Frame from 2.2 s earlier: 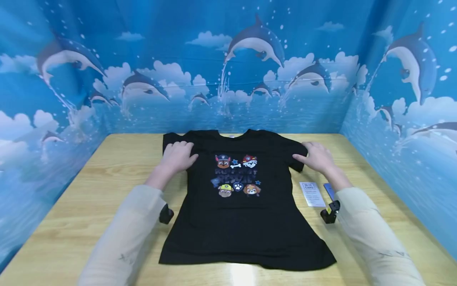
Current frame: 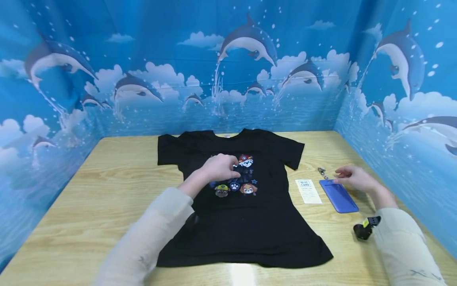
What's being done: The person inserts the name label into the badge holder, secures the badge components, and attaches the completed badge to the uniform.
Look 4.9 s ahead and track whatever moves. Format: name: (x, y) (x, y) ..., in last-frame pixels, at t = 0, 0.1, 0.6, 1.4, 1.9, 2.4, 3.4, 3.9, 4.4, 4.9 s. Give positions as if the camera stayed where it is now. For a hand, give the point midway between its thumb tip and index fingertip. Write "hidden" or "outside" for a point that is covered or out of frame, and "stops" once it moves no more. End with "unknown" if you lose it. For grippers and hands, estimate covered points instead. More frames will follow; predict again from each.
blue badge holder: (338, 196) (338, 196) (339, 196) (342, 196) (342, 196) (343, 195) (347, 192) (348, 190) (339, 182) (323, 175)
left hand: (239, 171) (241, 172) (250, 175) (260, 179) (264, 180) (267, 181) (278, 180) (291, 176) (296, 168) (302, 164)
right hand: (335, 176) (334, 177) (334, 183) (335, 188) (336, 188) (335, 185) (339, 177) (341, 173) (332, 164) (319, 158)

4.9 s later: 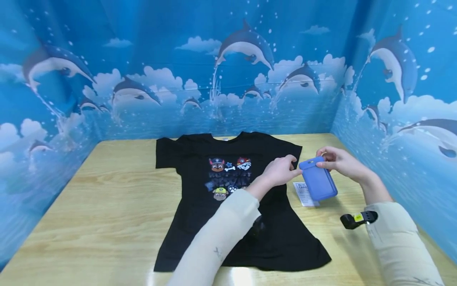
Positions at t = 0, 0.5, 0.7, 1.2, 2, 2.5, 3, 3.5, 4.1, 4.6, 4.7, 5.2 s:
blue badge holder: (318, 179) (313, 178) (310, 177) (298, 172) (276, 167) (263, 164) (251, 162) (242, 163) (233, 166) (225, 166) stops
left hand: (299, 166) (301, 165) (298, 164) (291, 158) (270, 153) (256, 150) (244, 149) (234, 150) (226, 153) (217, 153) stops
right hand: (316, 161) (312, 160) (311, 160) (302, 157) (282, 152) (268, 149) (255, 148) (246, 149) (237, 151) (229, 151) stops

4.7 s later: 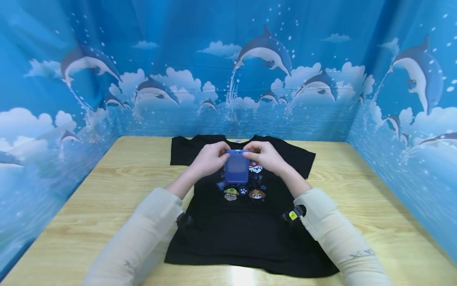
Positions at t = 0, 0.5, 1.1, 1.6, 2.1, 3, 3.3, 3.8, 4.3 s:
left hand: (230, 153) (229, 154) (232, 154) (235, 156) (238, 157) stops

